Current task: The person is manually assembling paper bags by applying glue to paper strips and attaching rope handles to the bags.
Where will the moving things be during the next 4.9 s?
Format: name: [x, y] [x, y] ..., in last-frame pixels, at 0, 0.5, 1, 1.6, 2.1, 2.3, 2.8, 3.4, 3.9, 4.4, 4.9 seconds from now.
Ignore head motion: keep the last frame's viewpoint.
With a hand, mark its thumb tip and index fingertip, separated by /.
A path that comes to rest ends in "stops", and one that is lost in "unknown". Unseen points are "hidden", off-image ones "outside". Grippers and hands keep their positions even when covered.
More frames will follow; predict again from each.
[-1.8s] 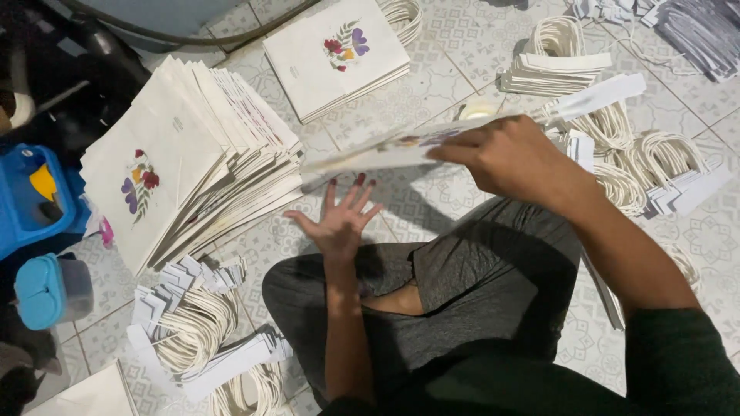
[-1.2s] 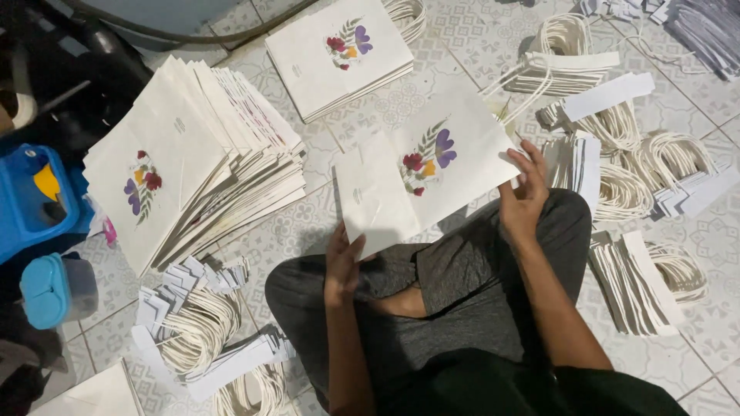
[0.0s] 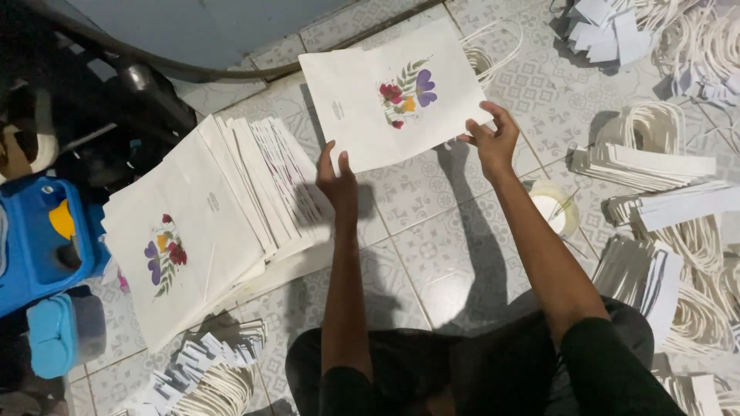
floral paper bag without handles: [179, 237] [179, 237] [179, 237] [179, 237] [179, 237] [180, 250] [247, 251] [411, 239] [430, 238] [412, 210] [412, 210]
left hand: [341, 149]/[331, 141] [359, 161]/[339, 137] [360, 172]/[337, 157] [409, 271]/[400, 257] [221, 315]/[216, 311] [198, 305]/[192, 300] [246, 323]/[230, 318] [354, 298]/[349, 297] [421, 295]/[407, 295] [393, 290]/[383, 277] [371, 367]/[369, 360]
right hand: [470, 121]/[482, 103] [467, 120]/[477, 106] [462, 146]/[470, 128] [410, 267]/[406, 259] [296, 260]/[293, 247] [260, 250]/[262, 235] [354, 260]/[359, 245] [531, 229]/[519, 220] [483, 269]/[492, 235] [482, 263]/[489, 236] [403, 320]/[394, 307]

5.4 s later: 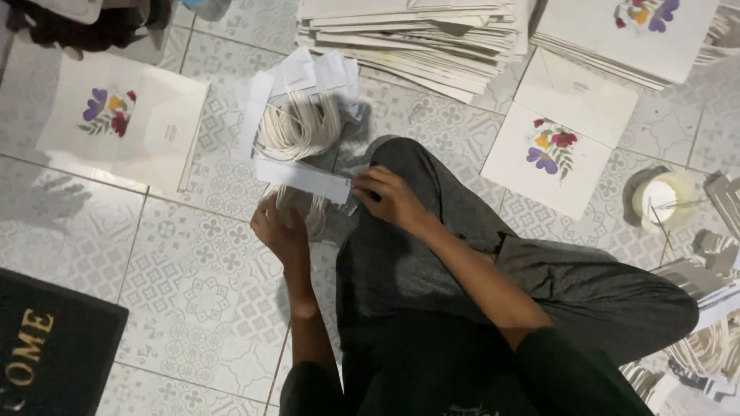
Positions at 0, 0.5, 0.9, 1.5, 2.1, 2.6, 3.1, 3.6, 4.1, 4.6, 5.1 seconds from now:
rope handle with white paper strip: hidden hidden [295, 186] [309, 188] [317, 194] [433, 163] [478, 132] [466, 124] [453, 115] [456, 113] [465, 112]
rope handle with white paper strip: hidden hidden hidden [292, 193] [293, 201] [428, 164] [493, 129] [491, 117] [481, 110] [503, 111] [503, 111]
left hand: [293, 207]/[278, 194] [287, 210]/[278, 203] [282, 204]/[280, 200] [297, 206]/[290, 199] [278, 197]/[269, 185] [384, 151]/[380, 138] [461, 120]/[447, 97] [463, 137]/[462, 112] [464, 147]/[467, 124] [443, 130]/[440, 101] [435, 125]/[433, 87]
right hand: [350, 185]/[353, 176] [315, 199]/[317, 181] [318, 199]/[318, 184] [331, 196]/[330, 179] [339, 185]/[339, 175] [469, 172]/[458, 169] [575, 210]/[580, 198] [545, 217]/[547, 203] [540, 215]/[542, 194] [667, 227]/[681, 219] [676, 234]/[676, 229]

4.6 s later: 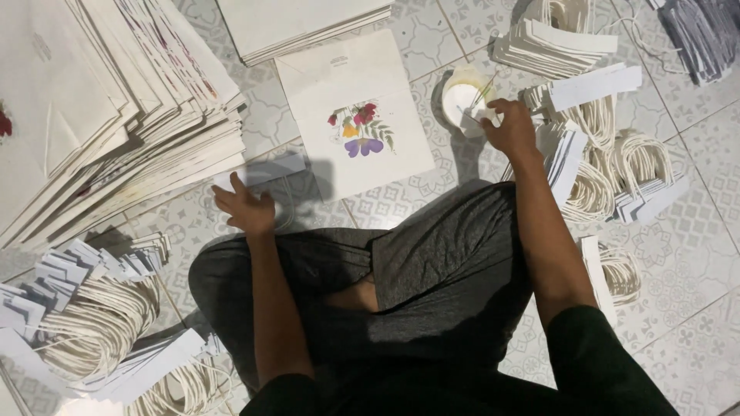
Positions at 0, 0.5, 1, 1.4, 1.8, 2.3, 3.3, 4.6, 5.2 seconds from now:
rope handle with white paper strip: [260, 172] [263, 169] [266, 173] [261, 169] [234, 163] [335, 142] [373, 151] stops
thin glue applicator stick: [476, 117] [480, 112] [478, 110] [477, 110] [480, 110] [483, 101] [460, 121] [378, 159] [386, 155]
left hand: [265, 193]/[235, 177] [251, 200]/[214, 178] [246, 192]/[225, 182] [243, 181]/[249, 188] [218, 175]/[228, 183] [309, 170]/[313, 172] [356, 172]/[359, 173] stops
right hand: [485, 123]/[489, 108] [496, 123]/[492, 119] [490, 118]/[489, 118] [490, 119]/[488, 119] [494, 119]/[493, 119] [502, 118]/[496, 118] [477, 127]/[468, 129] [406, 162]/[403, 169] [417, 159]/[412, 167]

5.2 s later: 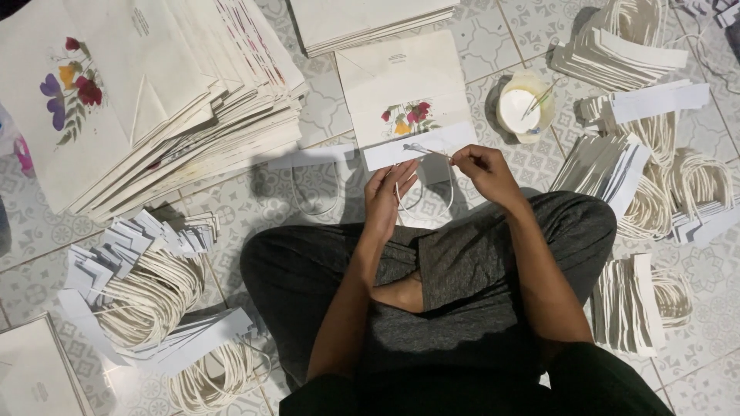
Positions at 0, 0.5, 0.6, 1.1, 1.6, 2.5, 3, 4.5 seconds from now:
thin glue applicator stick: [429, 151] [432, 153] [438, 151] [436, 150] [447, 147] [460, 140] [465, 140] [410, 159]
right hand: [458, 159]/[452, 166] [458, 158]/[452, 167] [464, 157]/[458, 165] [463, 156]/[457, 164] [473, 153]/[466, 161] [485, 149]/[480, 156] [492, 150]/[486, 154] [435, 167]/[432, 170]

